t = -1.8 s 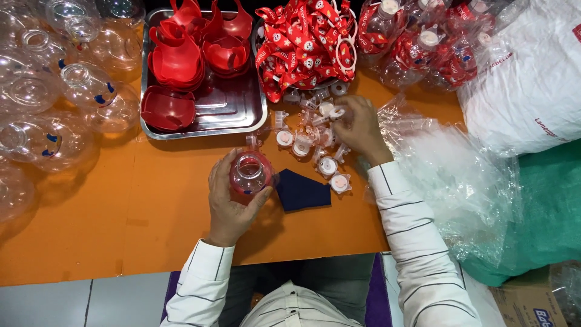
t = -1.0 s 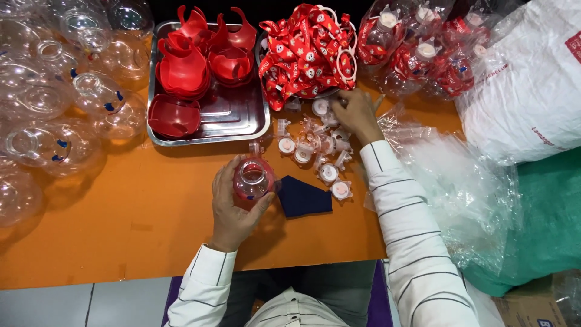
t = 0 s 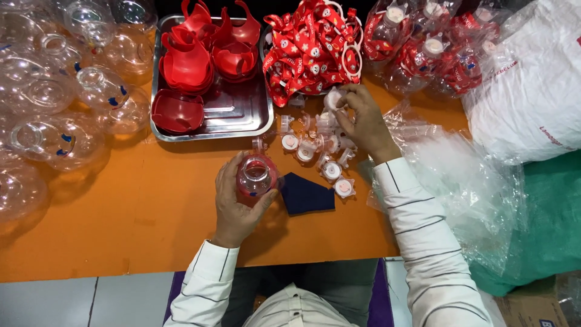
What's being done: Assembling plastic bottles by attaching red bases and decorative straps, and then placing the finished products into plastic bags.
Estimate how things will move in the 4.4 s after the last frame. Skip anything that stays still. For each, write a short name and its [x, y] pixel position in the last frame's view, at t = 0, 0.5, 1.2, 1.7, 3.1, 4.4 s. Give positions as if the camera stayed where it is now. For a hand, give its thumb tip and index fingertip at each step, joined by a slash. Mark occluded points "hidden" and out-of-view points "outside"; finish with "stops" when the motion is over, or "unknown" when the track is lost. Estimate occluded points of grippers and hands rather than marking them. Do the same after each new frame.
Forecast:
translucent white bottle cap: [334, 100] [264, 157] [247, 169] [246, 172] [247, 174] [290, 134]
right hand: [335, 113]/[338, 107] [268, 171]/[256, 135] [257, 178]/[227, 142] [248, 199]/[228, 137] [248, 191]/[224, 145] [283, 146]/[284, 115]

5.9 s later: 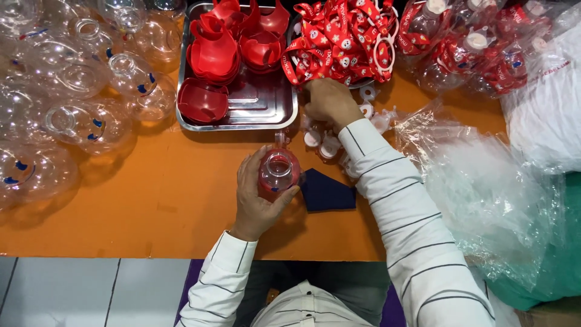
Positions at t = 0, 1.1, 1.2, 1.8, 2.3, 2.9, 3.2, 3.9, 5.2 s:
clear plastic bottle with red base: [279, 173] [278, 171] [279, 172] [278, 173] [273, 176] [267, 183] [265, 183] [271, 179] [266, 183]
white bottle cap with pink center: hidden hidden hidden [311, 102] [284, 155] [277, 165] stops
left hand: [298, 190]/[265, 150] [297, 189]/[265, 149] [296, 189]/[265, 149] [296, 191]/[264, 150] [296, 190]/[262, 150] [295, 191]/[260, 150] [293, 191]/[261, 151] stops
right hand: [311, 108]/[309, 100] [310, 100]/[309, 98] [312, 100]/[310, 99] [317, 110]/[316, 107] [283, 170]/[278, 146] [271, 180]/[254, 154] [263, 186]/[267, 150] [256, 209]/[256, 122] [264, 182]/[264, 133]

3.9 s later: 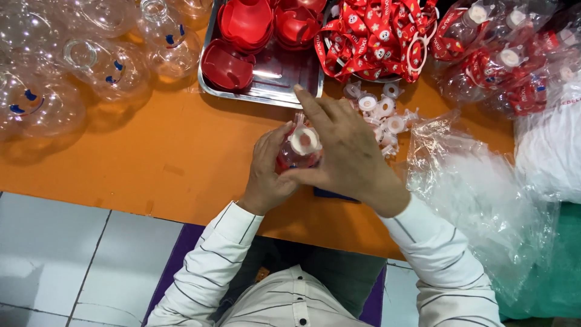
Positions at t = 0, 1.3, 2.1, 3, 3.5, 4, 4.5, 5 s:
clear plastic bottle with red base: [296, 154] [289, 157] [291, 157] [300, 159] [304, 165] [305, 169] [309, 171] [318, 178]
left hand: [309, 165]/[291, 128] [311, 168]/[291, 127] [317, 172]/[292, 125] [311, 182]/[270, 127] [312, 185]/[284, 136] [304, 195]/[279, 147] [305, 194]/[278, 145] [312, 197]/[284, 143]
right hand: [279, 181]/[299, 91] [288, 157]/[300, 106] [296, 152]/[298, 109] [323, 170]/[348, 126] [305, 187]/[325, 152] [299, 192]/[325, 153] stops

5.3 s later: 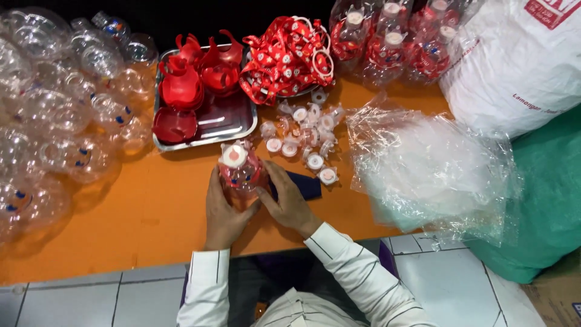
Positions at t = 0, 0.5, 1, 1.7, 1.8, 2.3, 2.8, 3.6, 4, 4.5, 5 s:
red strap with pink ring: [320, 64] [320, 64] [317, 63] [314, 47] [315, 37] outside [321, 127] [319, 185] [289, 215] [277, 205] [255, 204]
left hand: [265, 202]/[218, 165] [257, 200]/[214, 163] [253, 204]/[213, 167] [232, 213]/[208, 185] [225, 213]/[204, 185] [179, 177]/[162, 148] [289, 107]/[300, 78] [290, 176]/[302, 170] [154, 206]/[167, 171] [187, 227]/[199, 223] [182, 213]/[188, 213]
right hand: [256, 189]/[260, 158] [298, 92]/[306, 83] [314, 78]/[308, 70] [319, 52]/[320, 61] [326, 33]/[324, 38] outside [341, 41]/[335, 33] [366, 148]/[359, 150] [401, 217]/[381, 212] [367, 164]/[344, 169] [307, 184]/[295, 185]

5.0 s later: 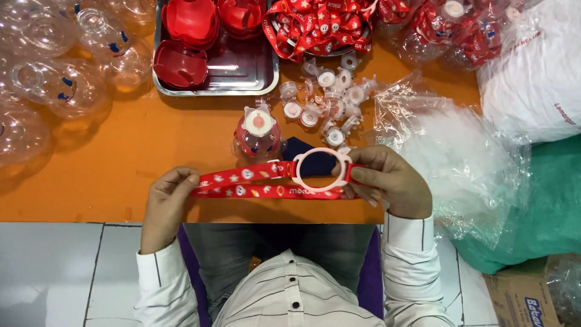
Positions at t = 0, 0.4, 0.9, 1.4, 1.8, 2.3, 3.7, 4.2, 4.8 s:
red strap with pink ring: [277, 179] [285, 196] [262, 186] [269, 178] [269, 172] [272, 181] [261, 184] [256, 182] [262, 185]
left hand: [194, 176]/[199, 176] [255, 200]/[257, 159] [232, 166]/[237, 171] [256, 152]/[259, 153] [246, 123]/[248, 127] [242, 111]/[250, 120] [249, 154]/[250, 138] [238, 118]/[236, 138] [238, 119]/[231, 146]
right hand: [349, 174]/[335, 172] [298, 193]/[282, 193] [308, 166]/[291, 165] [290, 155]/[286, 158] [281, 122]/[282, 131] [276, 109]/[276, 123] [273, 152]/[276, 136] [271, 125]/[274, 133] [280, 117]/[284, 129]

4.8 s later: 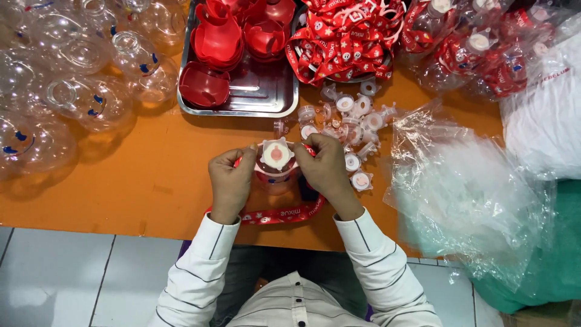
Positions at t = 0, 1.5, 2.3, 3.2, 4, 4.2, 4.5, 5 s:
red strap with pink ring: [276, 213] [270, 219] [267, 228] [271, 228] [273, 227] [274, 227] [277, 225] [276, 222]
left hand: [256, 146]/[247, 173] [252, 170]/[244, 173] [246, 174]/[244, 177] [245, 170]/[238, 183] [253, 180]/[246, 171] [283, 200]/[258, 153] [273, 197]/[261, 146] [272, 196]/[267, 152]
right hand: [297, 145]/[301, 156] [291, 164]/[293, 174] [292, 181]/[294, 183] [290, 171]/[289, 169] [293, 171]/[292, 174] [293, 170]/[293, 175] [297, 164]/[296, 167] [287, 149]/[288, 159]

